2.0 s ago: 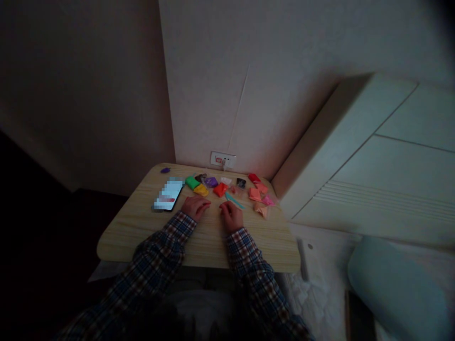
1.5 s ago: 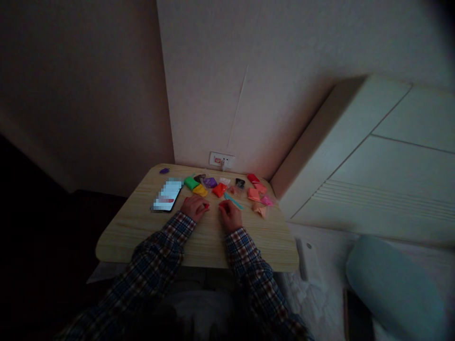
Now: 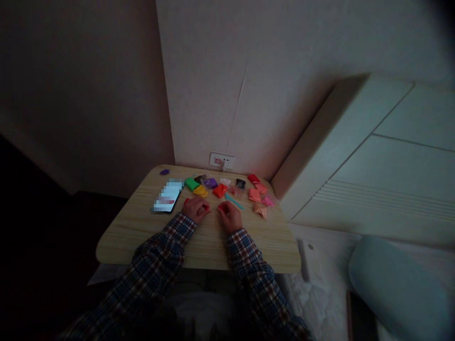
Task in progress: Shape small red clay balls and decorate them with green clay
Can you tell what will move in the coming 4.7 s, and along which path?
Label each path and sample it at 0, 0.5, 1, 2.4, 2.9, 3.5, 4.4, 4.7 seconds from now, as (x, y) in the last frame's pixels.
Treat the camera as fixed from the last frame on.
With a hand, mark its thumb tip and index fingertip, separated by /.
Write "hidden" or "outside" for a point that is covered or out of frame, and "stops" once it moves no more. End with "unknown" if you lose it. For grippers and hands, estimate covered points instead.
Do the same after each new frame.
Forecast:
small red clay ball: (207, 207) (206, 206) (208, 207) (208, 208) (206, 198) (182, 188) (204, 202) (210, 206)
left hand: (209, 208)/(210, 201) (208, 208)/(209, 201) (209, 209)/(210, 202) (211, 209)/(209, 207) (206, 201)/(205, 197) (179, 188)/(181, 191) (208, 208)/(212, 209) (209, 207)/(212, 206)

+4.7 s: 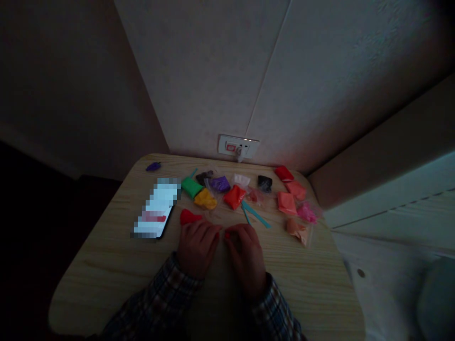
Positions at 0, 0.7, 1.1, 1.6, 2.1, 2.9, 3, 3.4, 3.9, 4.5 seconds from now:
bag of red clay: (191, 219) (191, 219) (191, 219) (194, 222) (196, 228) (206, 248) stops
left hand: (218, 233)/(222, 228) (218, 235)/(222, 227) (217, 234)/(220, 227) (200, 222)/(199, 209) (203, 225)/(199, 217) (215, 243)/(213, 233) (215, 246)/(214, 235) (214, 241)/(213, 239) stops
right hand: (228, 238)/(226, 235) (228, 239)/(226, 233) (229, 239)/(226, 231) (237, 236)/(232, 228) (237, 236)/(231, 230) (227, 243)/(223, 244) (227, 242)/(224, 245) (227, 243)/(226, 252) (224, 243)/(222, 245) (220, 243)/(221, 248)

